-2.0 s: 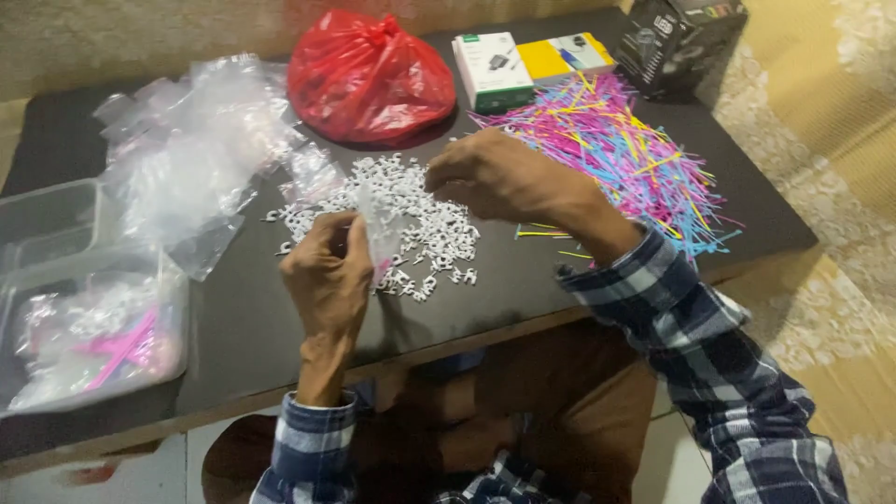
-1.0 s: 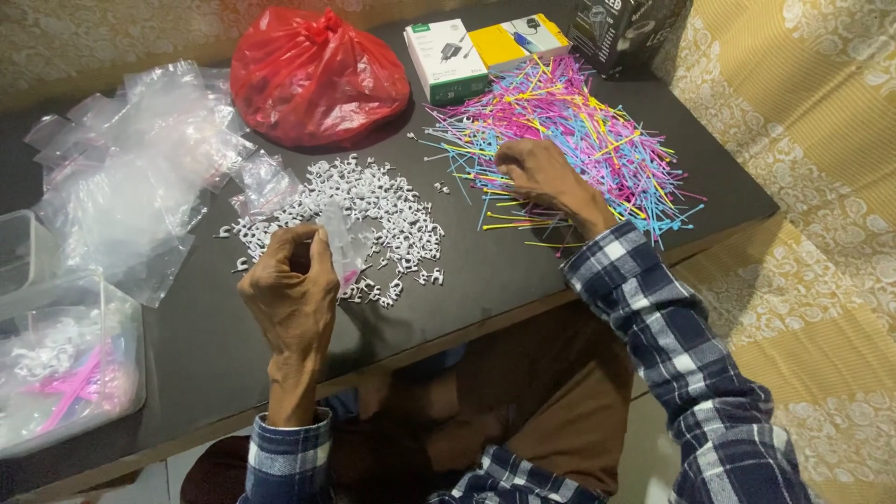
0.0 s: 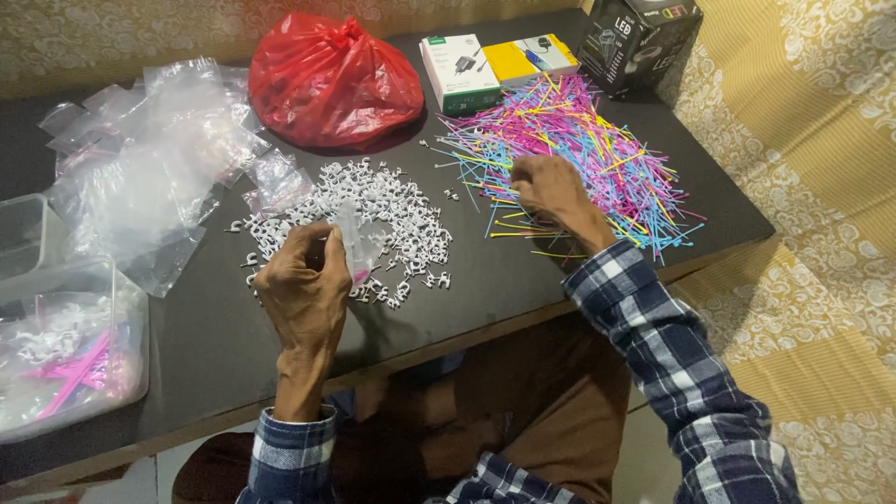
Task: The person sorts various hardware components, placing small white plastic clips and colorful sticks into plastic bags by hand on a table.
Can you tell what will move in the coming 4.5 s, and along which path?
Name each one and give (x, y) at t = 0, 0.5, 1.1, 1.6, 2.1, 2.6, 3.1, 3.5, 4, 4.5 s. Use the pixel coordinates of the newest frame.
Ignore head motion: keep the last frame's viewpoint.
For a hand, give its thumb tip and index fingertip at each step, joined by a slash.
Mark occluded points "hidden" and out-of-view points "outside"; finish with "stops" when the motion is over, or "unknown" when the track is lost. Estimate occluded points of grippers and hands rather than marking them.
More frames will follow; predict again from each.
small clear zip bag: (358, 244) (354, 248) (356, 246) (352, 243) (351, 242) (347, 246) (351, 269) (356, 250) (366, 249) (356, 251)
first bunch of pink sticks: hidden hidden (515, 185) (483, 215) (477, 214) (380, 228) hidden hidden hidden hidden
right hand: (512, 187)/(513, 181) (507, 196)/(504, 195) (515, 179)/(512, 167) (481, 222)/(474, 212) (477, 229)/(469, 223) (410, 215)/(404, 219) (367, 236)/(338, 229) (537, 217)/(529, 212) (561, 209)/(553, 199) (551, 174)/(546, 171)

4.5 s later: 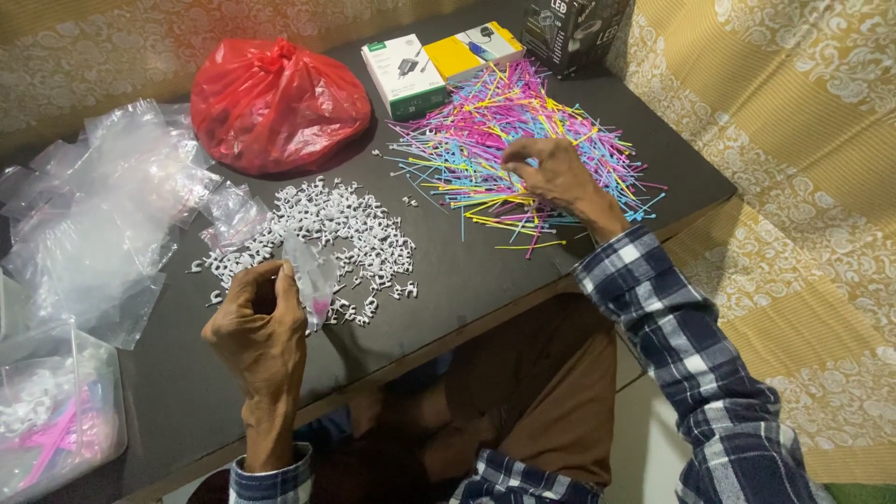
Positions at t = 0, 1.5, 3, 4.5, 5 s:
right hand: (507, 167)/(500, 165) (511, 171)/(506, 163) (539, 191)/(537, 187) (512, 167)/(518, 160) (517, 165)/(519, 155)

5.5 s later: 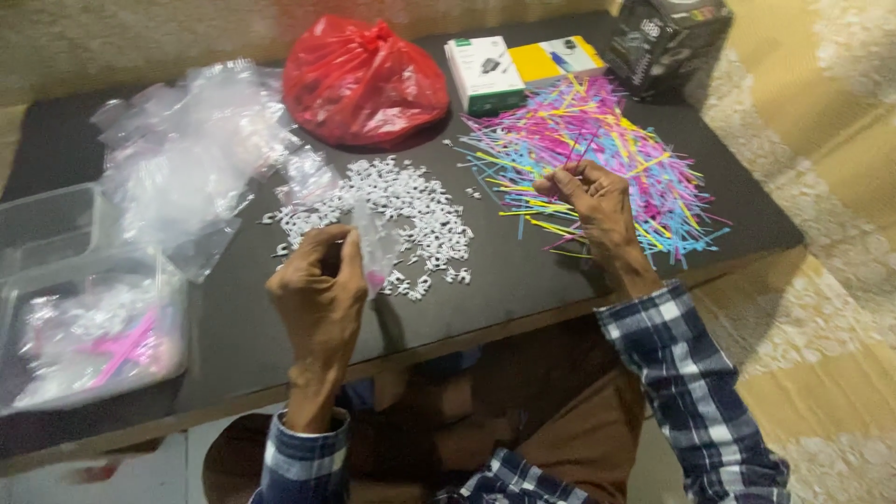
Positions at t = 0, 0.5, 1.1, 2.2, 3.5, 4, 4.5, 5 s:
small clear zip bag: (374, 248) (371, 256) (374, 251) (370, 249) (393, 255) stops
second bunch of pink sticks: (571, 161) (389, 201) (404, 225) hidden hidden hidden hidden hidden
left hand: (352, 236)/(358, 233) (349, 238)/(354, 235) (353, 235)/(361, 234) (346, 233)/(350, 234) (371, 239)/(371, 239) stops
right hand: (552, 170)/(550, 173) (374, 219)/(365, 215) (376, 242)/(367, 229) (401, 270)/(392, 236) (607, 249)/(598, 243) (595, 229)/(587, 229) (609, 210)/(620, 202) (614, 244)/(609, 243)

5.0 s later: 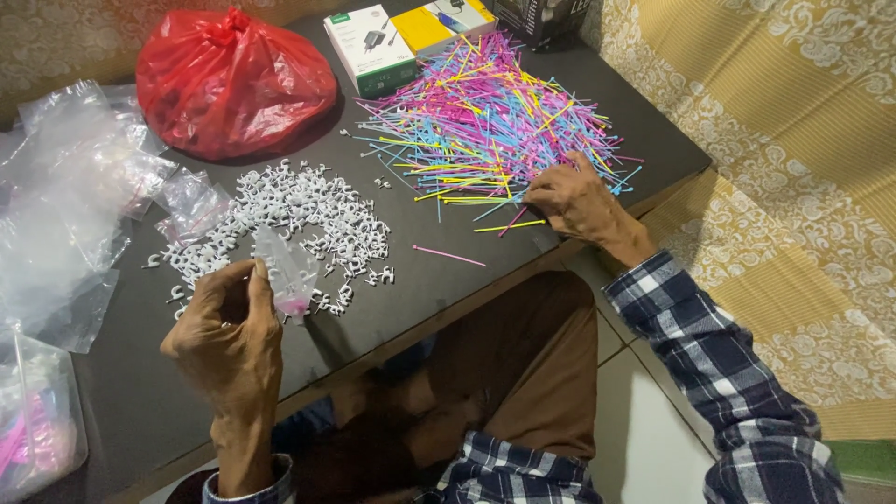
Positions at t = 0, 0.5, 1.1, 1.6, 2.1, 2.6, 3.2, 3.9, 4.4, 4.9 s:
small clear zip bag: (287, 273) (286, 275) (279, 277) (277, 278) (286, 274) (292, 278) (288, 278) (288, 280) (289, 275) (303, 298)
third bunch of pink sticks: hidden hidden hidden hidden hidden hidden (499, 200) (476, 167) (454, 135) hidden
left hand: (254, 267)/(256, 268) (253, 270)/(253, 269) (247, 273)/(244, 268) (244, 269)/(246, 269) (258, 269)/(254, 267) (263, 272)/(263, 272) (259, 271)/(257, 269) (257, 273)/(260, 273) (262, 270)/(266, 269) (272, 274)/(274, 267)
right hand: (538, 203)/(532, 204) (444, 262)/(447, 249) (441, 188)/(442, 192) (531, 220)/(515, 213) (509, 200)/(525, 205) (486, 177)/(493, 187) (502, 212)/(492, 193) (486, 203)/(479, 197) (453, 126)/(443, 111) (319, 254)/(310, 255)

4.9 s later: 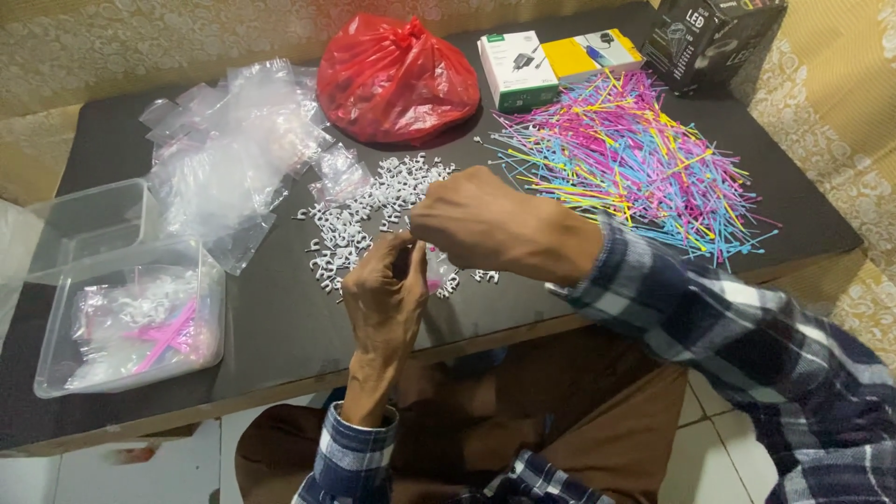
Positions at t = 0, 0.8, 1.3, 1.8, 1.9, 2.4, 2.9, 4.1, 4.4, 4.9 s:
small clear zip bag: (437, 272) (430, 257) (442, 256) (437, 253) stops
right hand: (455, 238)/(450, 237) (433, 226)/(430, 208) (587, 188)/(578, 183) (603, 181)/(599, 177) (596, 183)/(594, 181) (608, 172)/(600, 175) (567, 185)/(565, 192) (597, 193)/(590, 180) (603, 181)/(597, 179) (604, 174)/(597, 178)

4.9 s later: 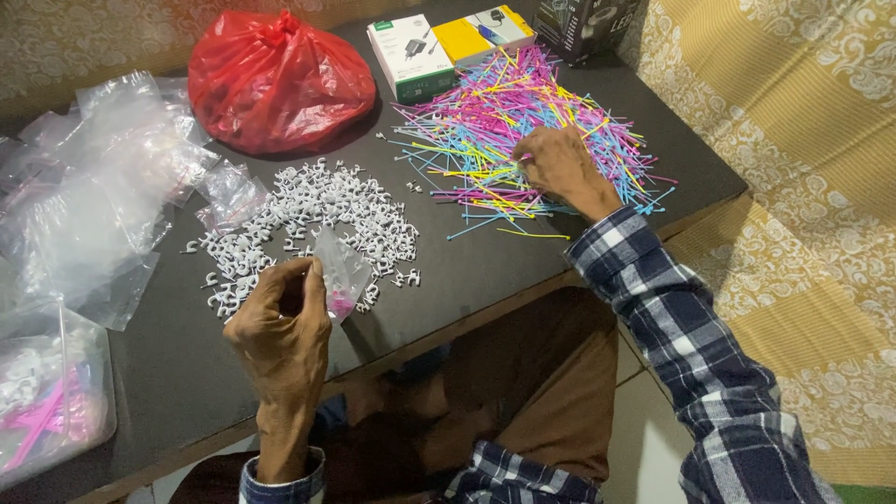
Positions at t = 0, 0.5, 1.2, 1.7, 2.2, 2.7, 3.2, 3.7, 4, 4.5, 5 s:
fourth bunch of pink sticks: hidden hidden hidden hidden hidden hidden (481, 160) (338, 260) hidden hidden hidden
right hand: (520, 155)/(514, 159) (508, 150)/(507, 162) (489, 196)/(484, 200) (501, 168)/(497, 162) (525, 173)/(518, 149) (517, 192)/(508, 193) (479, 165)/(473, 164) (363, 243)/(364, 257) (358, 254)/(354, 276) (431, 189)/(418, 184) (474, 182)/(474, 180)

